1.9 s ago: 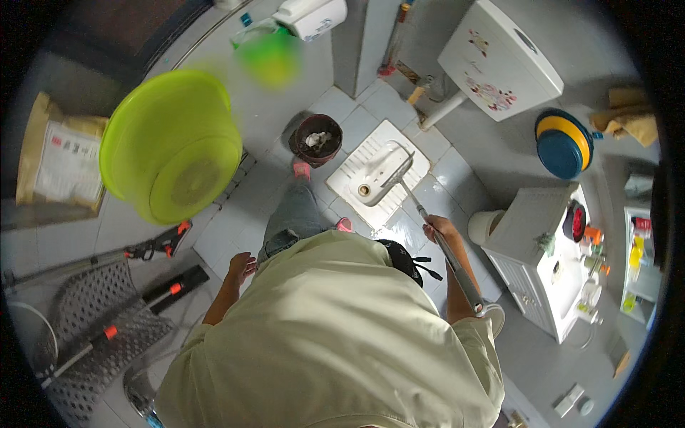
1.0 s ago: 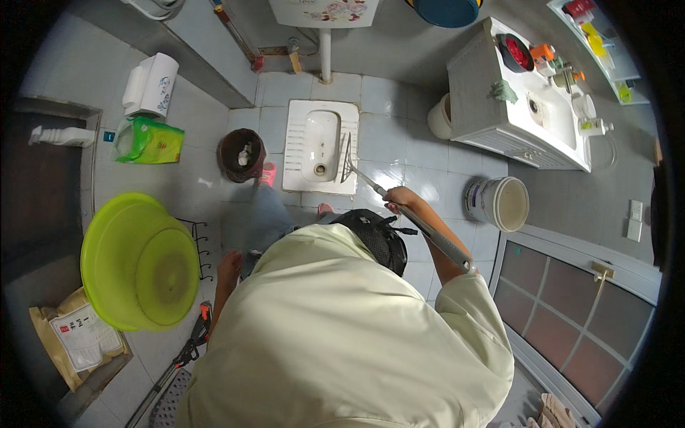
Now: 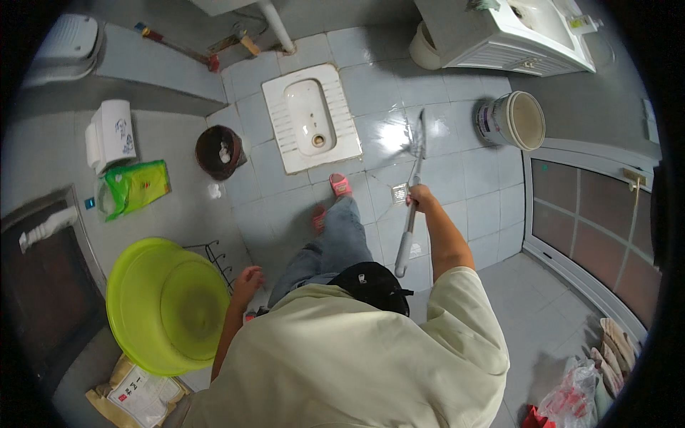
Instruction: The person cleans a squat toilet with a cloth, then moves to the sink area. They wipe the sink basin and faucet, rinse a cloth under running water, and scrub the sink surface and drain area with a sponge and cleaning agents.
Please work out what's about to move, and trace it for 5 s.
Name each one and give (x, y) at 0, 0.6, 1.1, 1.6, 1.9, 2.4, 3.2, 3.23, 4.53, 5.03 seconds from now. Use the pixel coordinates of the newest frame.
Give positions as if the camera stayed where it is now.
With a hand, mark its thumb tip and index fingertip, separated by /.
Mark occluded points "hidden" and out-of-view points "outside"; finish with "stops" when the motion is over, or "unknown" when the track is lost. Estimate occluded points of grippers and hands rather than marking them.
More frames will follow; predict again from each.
long-handled gray floor squeegee: (414, 188) (392, 162) (379, 93) (306, 221) (265, 373) (218, 419) outside outside (212, 420) outside
left hand: (257, 273)/(260, 268) (277, 267)/(278, 261) (349, 149)/(325, 123) (318, 229)/(305, 222) (264, 385)/(253, 384) (214, 425)/(209, 421) outside outside outside outside
right hand: (410, 190)/(407, 190) (391, 182)/(399, 167) (391, 79)/(386, 85) (344, 115)/(343, 119) (318, 139)/(318, 141) (274, 266)/(274, 260) (263, 282)/(263, 275) (263, 282)/(264, 275) (274, 282)/(279, 274) (325, 220)/(326, 216)

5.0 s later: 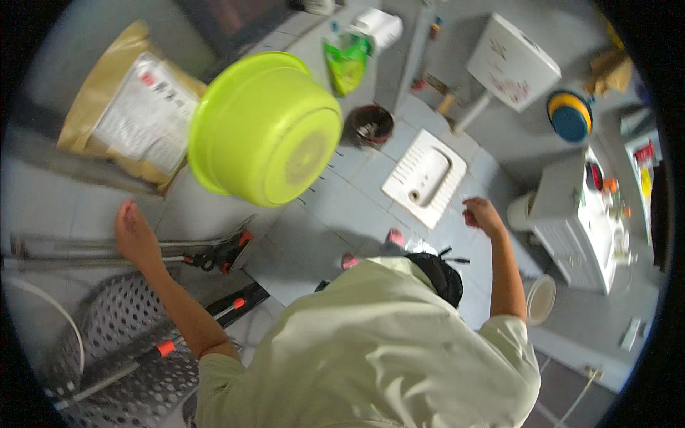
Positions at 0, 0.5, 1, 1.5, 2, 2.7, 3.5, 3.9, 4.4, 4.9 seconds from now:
white toilet paper roll: (369, 20) (369, 20) (369, 20) (369, 20) (368, 23) (395, 27) (374, 24) (363, 24) hidden hidden
piece of white toilet paper: hidden hidden hidden hidden hidden (424, 25) (488, 119) (452, 187) (439, 166) (436, 166)
left hand: (134, 206)/(127, 201) (308, 99)/(302, 95) (359, 25)/(359, 23) (356, 26)/(355, 20) (365, 29)/(362, 19) (394, 20)/(399, 28) (386, 32)/(380, 21) (414, 143)/(413, 142) (361, 170)/(361, 170) (367, 188)/(367, 188)
right hand: (465, 202)/(462, 203) (477, 233)/(475, 232) (485, 193)/(483, 194) (420, 70)/(417, 72) (371, 37)/(381, 42) (441, 27)/(435, 23) (496, 116)/(496, 111) (454, 180)/(453, 181) (439, 168)/(438, 167) (437, 167)/(437, 166)

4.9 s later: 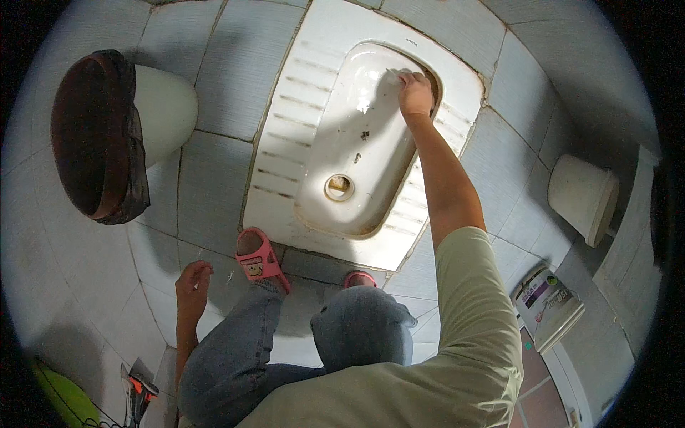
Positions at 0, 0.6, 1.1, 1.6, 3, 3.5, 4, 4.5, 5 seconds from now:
piece of white toilet paper: (398, 78) (356, 125) (355, 147) (355, 151) (331, 181) (362, 176) (332, 211) (339, 233) (300, 207)
left hand: (206, 270)/(207, 265) (226, 261)/(228, 255) (231, 261)/(235, 256) (233, 259)/(237, 251) (236, 262)/(241, 254) (235, 264)/(240, 256) (232, 267)/(237, 259) (236, 277)/(239, 268) (203, 292)/(208, 285)
right hand: (400, 82)/(400, 76) (358, 135)/(354, 132) (356, 162)/(352, 151) (362, 159)/(357, 151) (335, 177)/(332, 173) (369, 189)/(368, 183) (333, 215)/(336, 213) (348, 244)/(339, 238) (304, 216)/(293, 201)

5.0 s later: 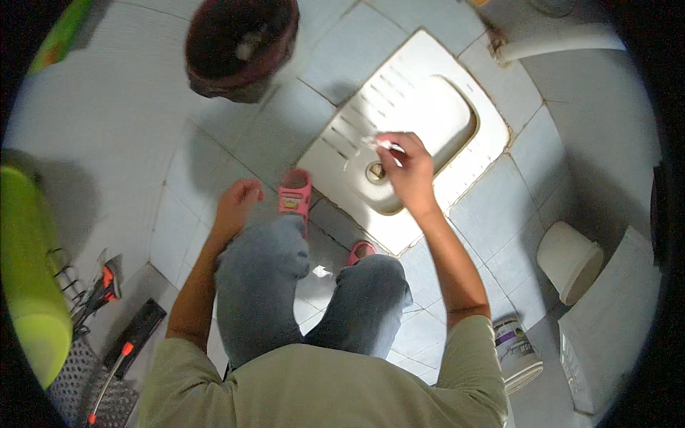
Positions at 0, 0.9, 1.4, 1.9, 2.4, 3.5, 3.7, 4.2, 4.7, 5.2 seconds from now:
white bucket with printed label: (515, 355) (515, 355) (515, 355) (515, 355) (515, 355) (513, 360) (501, 365) (402, 333) (189, 170) (188, 131)
left hand: (255, 191)/(259, 190) (144, 379)/(150, 369) (127, 362)/(131, 350) (111, 335)/(111, 320) (151, 333)/(154, 316) outside outside outside/(301, 416) outside/(277, 410) outside/(270, 407)
right hand: (378, 151)/(378, 138) outside outside outside/(379, 423) outside (492, 363)/(494, 357) (480, 371)/(478, 365) (408, 370)/(403, 359) (213, 226)/(229, 217) (204, 249)/(204, 239)

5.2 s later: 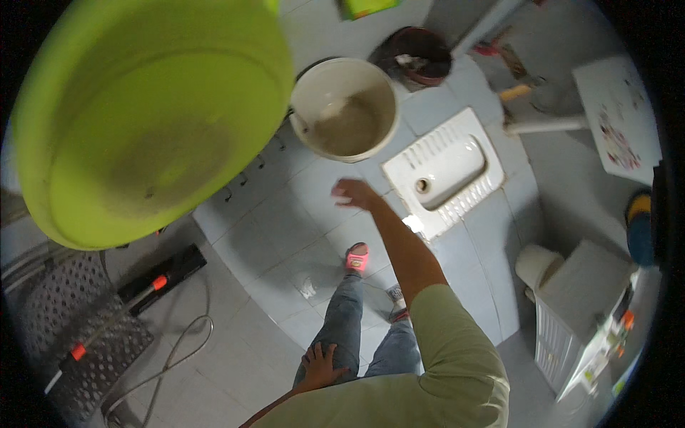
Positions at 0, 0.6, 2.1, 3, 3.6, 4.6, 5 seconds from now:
green cleaning cloth: (602, 320) (602, 320) (602, 320) (602, 320) (602, 320) (591, 336) (591, 323)
left hand: (347, 369)/(333, 345) (385, 363)/(383, 345) (584, 347)/(584, 345) (584, 353)/(583, 350) (576, 361)/(576, 358) (605, 334)/(605, 330) (600, 319)/(599, 318)
right hand: (343, 186)/(336, 182) (481, 381)/(480, 379) (560, 389)/(557, 389) (589, 381)/(586, 381) (615, 337)/(614, 335) (599, 338)/(594, 333) (599, 332)/(594, 329)

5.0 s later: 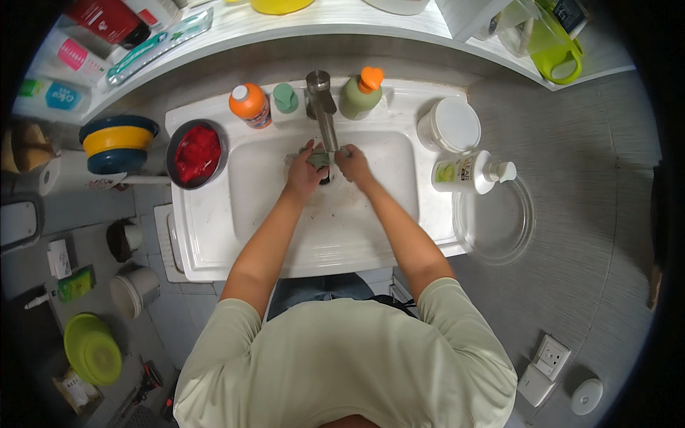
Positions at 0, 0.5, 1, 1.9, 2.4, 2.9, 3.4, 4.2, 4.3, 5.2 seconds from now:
green cleaning cloth: (319, 159) (313, 155) (314, 172) (362, 204) (442, 109) (404, 105) (406, 99) (423, 84) (443, 84) (403, 90)
small white lidded tub: (451, 125) (451, 125) (451, 125) (432, 136) (315, 213) (286, 210) (284, 211) (279, 203) (280, 202) (282, 207)
left hand: (302, 150)/(310, 144) (314, 159)/(321, 157) (319, 140)/(327, 122) (404, 147)/(396, 144) (284, 234)/(283, 228) (260, 233)/(260, 228) (261, 232)/(260, 229) (257, 226)/(255, 223) (258, 225)/(256, 222) (260, 231)/(259, 229)
right hand: (326, 151)/(327, 158) (316, 144)/(318, 141) (317, 145)/(312, 140) (363, 208)/(369, 190) (441, 115)/(443, 111) (405, 112)/(408, 105) (411, 102)/(414, 96) (432, 95)/(436, 88) (436, 93)/(439, 85) (409, 104)/(408, 93)

